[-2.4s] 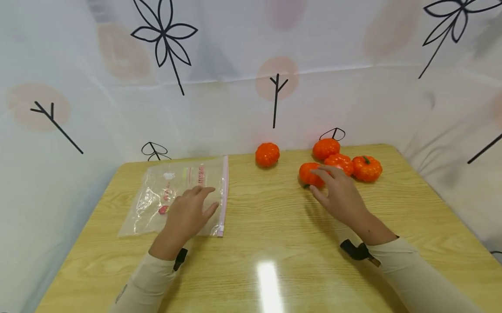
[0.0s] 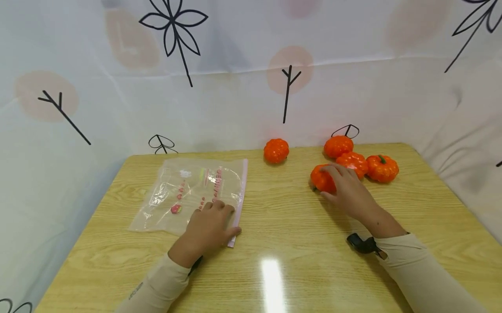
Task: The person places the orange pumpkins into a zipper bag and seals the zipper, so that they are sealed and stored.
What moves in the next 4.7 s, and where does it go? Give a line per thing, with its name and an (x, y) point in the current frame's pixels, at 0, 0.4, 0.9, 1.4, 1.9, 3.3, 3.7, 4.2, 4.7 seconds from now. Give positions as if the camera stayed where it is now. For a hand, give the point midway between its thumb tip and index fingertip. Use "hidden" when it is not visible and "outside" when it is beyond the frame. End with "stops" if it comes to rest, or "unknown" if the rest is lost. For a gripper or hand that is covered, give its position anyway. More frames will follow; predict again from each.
clear zipper bag with pink strip: (195, 198) (199, 201) (203, 204) (205, 205) stops
small orange pumpkin: (323, 178) (321, 181) (322, 182) (322, 184) (318, 185) (304, 193) (290, 197) (280, 201) (275, 201)
left hand: (243, 222) (248, 227) (251, 232) (248, 232) (248, 231) (254, 223) (255, 221) stops
right hand: (330, 183) (329, 183) (324, 186) (323, 188) (321, 188) (312, 187) (303, 189) (294, 190) (291, 191)

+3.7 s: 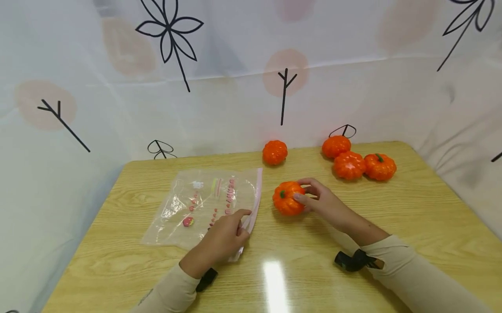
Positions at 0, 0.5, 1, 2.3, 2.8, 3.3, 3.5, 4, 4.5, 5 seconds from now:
clear zipper bag with pink strip: (208, 210) (209, 210) (209, 209) (213, 210) (216, 211) stops
small orange pumpkin: (289, 198) (279, 202) (274, 202) (273, 206) (270, 205) (268, 205) (268, 203) (267, 201) (265, 202) (262, 201)
left hand: (255, 223) (256, 223) (257, 222) (260, 218) (265, 222) (267, 222) (267, 222) (271, 224) stops
right hand: (302, 190) (293, 191) (290, 192) (286, 195) (284, 195) (283, 197) (283, 197) (282, 198) stops

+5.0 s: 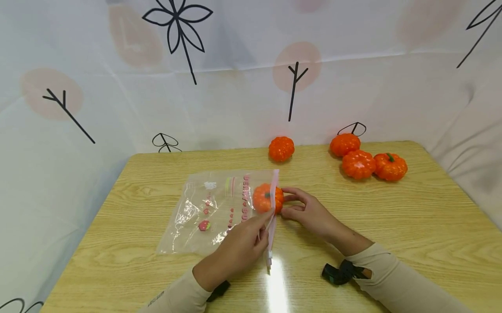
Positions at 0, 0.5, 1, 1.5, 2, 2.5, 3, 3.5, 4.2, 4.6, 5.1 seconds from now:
small orange pumpkin: (268, 199) (264, 198) (262, 196) (256, 195) stops
small orange pumpkin: (282, 149) (282, 149) (282, 149) (282, 149) (282, 149) (282, 149) (280, 150) (280, 150) (288, 151) (292, 157) (301, 173)
left hand: (279, 222) (278, 219) (276, 222) (271, 222) stops
right hand: (288, 200) (288, 200) (287, 201) (298, 193) (300, 171) (291, 157) (284, 156) (283, 156) (293, 156) (297, 157) (310, 168)

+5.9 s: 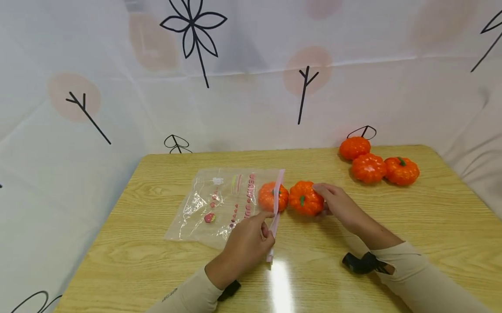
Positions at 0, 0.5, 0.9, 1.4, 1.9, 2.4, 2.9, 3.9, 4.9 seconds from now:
clear zipper bag with pink strip: (227, 207) (228, 208) (229, 208) (230, 209) (233, 207) (236, 206) (240, 205) stops
small orange pumpkin: (306, 198) (303, 203) (300, 204) (297, 204) (294, 205) (293, 204) (292, 203) (290, 201) (286, 201)
left hand: (279, 226) (280, 226) (280, 226) (283, 225) (284, 227) (285, 226) (288, 227) (293, 233) (286, 238)
right hand: (319, 186) (316, 190) (312, 189) (308, 192) (305, 203) (305, 203) (303, 202) (308, 203) (307, 206)

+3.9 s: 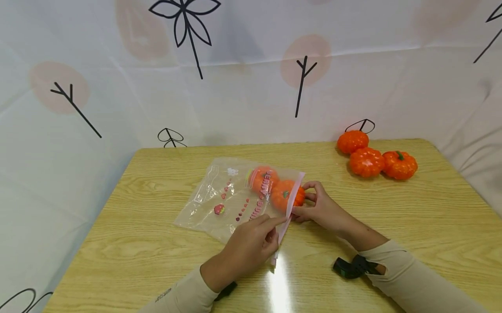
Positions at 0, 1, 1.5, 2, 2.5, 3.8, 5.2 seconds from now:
small orange pumpkin: (287, 197) (283, 197) (278, 197) stops
left hand: (289, 230) (282, 235) (282, 235) (280, 238) stops
right hand: (304, 199) (303, 201) (300, 199) (298, 200) (307, 194) (355, 167) (360, 169)

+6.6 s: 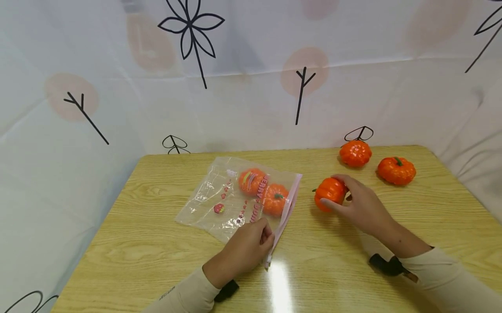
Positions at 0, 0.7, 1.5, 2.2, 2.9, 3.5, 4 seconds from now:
small orange pumpkin: (331, 194) (318, 205) (307, 209) (298, 211) (289, 213) (285, 210) (281, 208)
right hand: (335, 190) (327, 198) (317, 204) (307, 206) (300, 210) (298, 210) (294, 208)

